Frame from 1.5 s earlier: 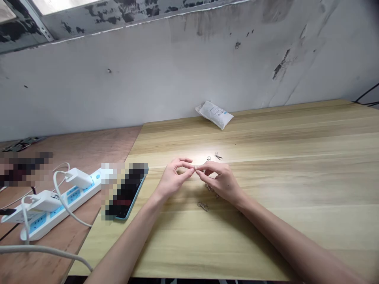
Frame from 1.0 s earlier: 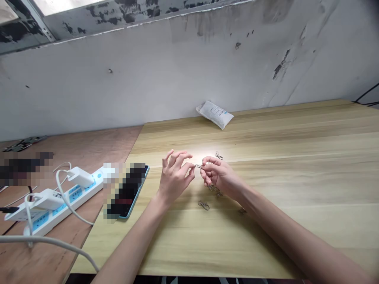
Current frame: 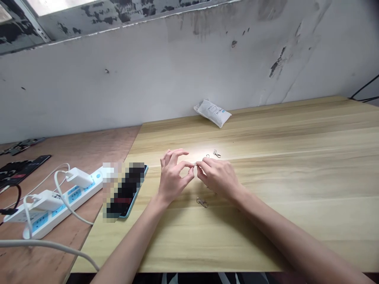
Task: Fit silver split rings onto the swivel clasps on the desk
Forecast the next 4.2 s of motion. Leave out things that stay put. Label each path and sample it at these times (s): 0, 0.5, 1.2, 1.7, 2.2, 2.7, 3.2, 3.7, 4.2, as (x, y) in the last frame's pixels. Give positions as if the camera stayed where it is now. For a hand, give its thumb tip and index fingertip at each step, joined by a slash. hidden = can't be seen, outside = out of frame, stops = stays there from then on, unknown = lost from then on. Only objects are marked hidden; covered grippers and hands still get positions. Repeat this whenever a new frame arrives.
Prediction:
silver swivel clasp: (207, 156) (207, 156) (207, 156) (206, 161) (195, 160) (196, 162) (194, 163) (192, 164) (193, 165)
silver swivel clasp: (202, 202) (202, 202) (205, 201) (211, 201) stops
silver split ring: (194, 165) (178, 166) (177, 172) hidden hidden hidden hidden hidden hidden
left hand: (191, 167)/(193, 168) (176, 166)/(178, 168) (173, 173)/(175, 175) (201, 180)/(201, 181) (193, 163)/(195, 163) (192, 163)/(194, 163) (193, 164)/(193, 164) (193, 164)/(193, 165) (195, 168)/(196, 169)
right hand: (201, 166)/(199, 170) (203, 172)/(202, 173) (212, 195)/(199, 195) (208, 159)/(206, 160) (197, 160)/(197, 165) (198, 161)/(195, 163) (196, 164)/(196, 167) (196, 165)/(195, 170) (197, 167)/(193, 172)

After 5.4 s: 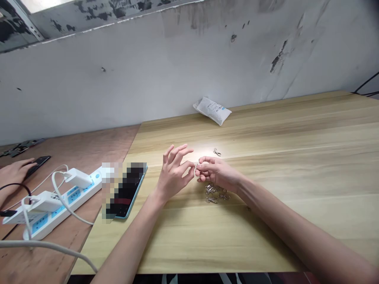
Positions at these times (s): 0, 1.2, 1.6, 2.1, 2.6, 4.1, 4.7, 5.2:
silver swivel clasp: (196, 166) (193, 169) (192, 174) (205, 182) (205, 182) (205, 182) hidden hidden
silver swivel clasp: (217, 152) (217, 152) (217, 152) (217, 150) (205, 162) (193, 169) hidden hidden
silver split ring: (195, 165) (190, 164) (189, 162) (178, 171) hidden hidden hidden hidden
left hand: (192, 167)/(195, 169) (187, 165)/(188, 167) (185, 164)/(187, 165) (174, 173)/(173, 176) (189, 168)/(190, 165) (191, 169)/(193, 172) (174, 179)/(176, 179) (185, 175)/(185, 163)
right hand: (197, 167)/(201, 164) (198, 171)/(199, 175) (197, 178)/(198, 183) (218, 151)/(218, 149) (206, 160)/(205, 162) (198, 169)/(195, 172) (209, 181)/(206, 181) (202, 204)/(202, 173)

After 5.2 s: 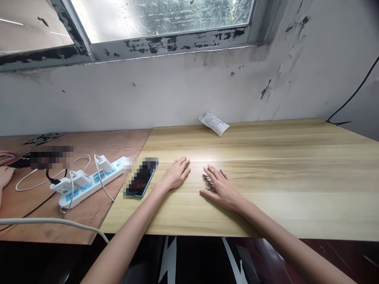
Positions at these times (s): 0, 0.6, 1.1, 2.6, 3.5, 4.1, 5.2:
bunch of silver swivel clasps: (208, 182) (210, 174) (207, 172) stops
silver swivel clasp: hidden hidden (201, 170) (194, 165) stops
silver split ring: hidden hidden (184, 167) (193, 165) stops
left hand: (190, 171)/(190, 162) (188, 172)/(189, 163) (183, 170)/(185, 168) (194, 165)/(191, 168) stops
right hand: (203, 192)/(204, 170) (210, 161)/(205, 161) (203, 170)/(201, 170) (195, 167)/(195, 168) stops

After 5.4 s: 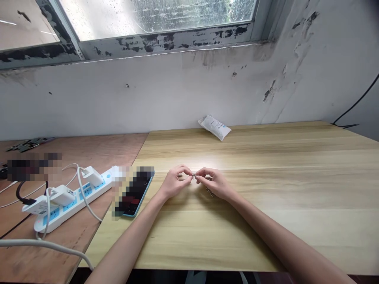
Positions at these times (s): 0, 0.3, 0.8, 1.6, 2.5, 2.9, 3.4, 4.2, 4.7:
silver swivel clasp: (194, 176) (195, 175) (196, 173) (196, 176) (195, 178) (201, 169) stops
silver swivel clasp: hidden hidden hidden hidden hidden hidden (212, 179) (197, 178) (195, 178)
silver split ring: (192, 176) (193, 175) (193, 173) (194, 176) (192, 178) (199, 169) (200, 165) (200, 165) hidden
silver split ring: hidden hidden hidden hidden hidden hidden (182, 176) (188, 175) (193, 178)
left hand: (192, 177)/(193, 179) (194, 176)/(195, 176) (193, 174)/(193, 177) (195, 177)/(193, 177) (190, 177)/(189, 179) (179, 173)/(180, 172) (183, 176)/(183, 179) (189, 176)/(190, 177) (193, 178)/(193, 178)
right hand: (196, 177)/(195, 179) (196, 177)/(194, 180) (198, 174)/(196, 176) (200, 174)/(198, 176) (200, 176)/(199, 180) (206, 169)/(205, 170) (214, 178)/(214, 181) (201, 177)/(196, 178) (199, 176)/(195, 172)

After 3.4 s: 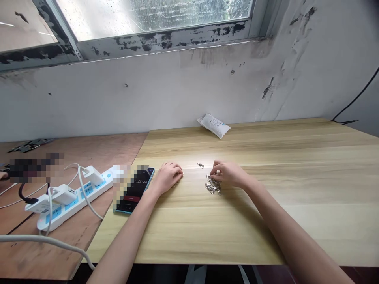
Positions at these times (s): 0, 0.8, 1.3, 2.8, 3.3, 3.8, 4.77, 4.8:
silver swivel clasp: (211, 176) (196, 175) (195, 175) (196, 173) (201, 168) stops
silver swivel clasp: hidden hidden hidden hidden (218, 177) (215, 178) (199, 176) (198, 176)
silver split ring: (182, 174) (188, 173) (193, 175) (195, 175) hidden hidden hidden hidden
silver split ring: hidden hidden hidden hidden (178, 173) (177, 172) (187, 171) (187, 171)
left hand: (182, 174)/(182, 177) (188, 174)/(189, 175) (192, 176)/(193, 176) (182, 171)/(183, 168) (177, 173)/(178, 173) (177, 172)/(177, 169) (187, 171)/(187, 169) (187, 171)/(188, 171)
right hand: (213, 175)/(213, 178) (200, 175)/(196, 176) (198, 173)/(194, 170) (199, 171)/(199, 175) (219, 177)/(223, 178) (220, 178)/(220, 180) (204, 177)/(204, 180) (203, 177)/(203, 179)

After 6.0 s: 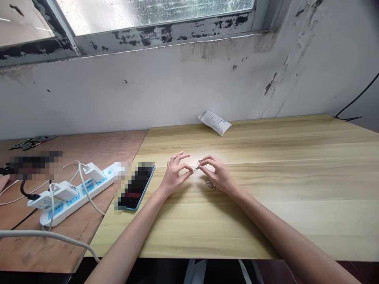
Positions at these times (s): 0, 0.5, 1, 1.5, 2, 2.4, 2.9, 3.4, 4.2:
right hand: (200, 166)/(199, 169) (199, 169)/(200, 172) (196, 172)/(192, 169) (195, 169)/(193, 168) (195, 171)/(195, 174) (196, 170)/(197, 173) (197, 170)/(194, 171) (197, 170)/(196, 168) (195, 172)/(192, 174)

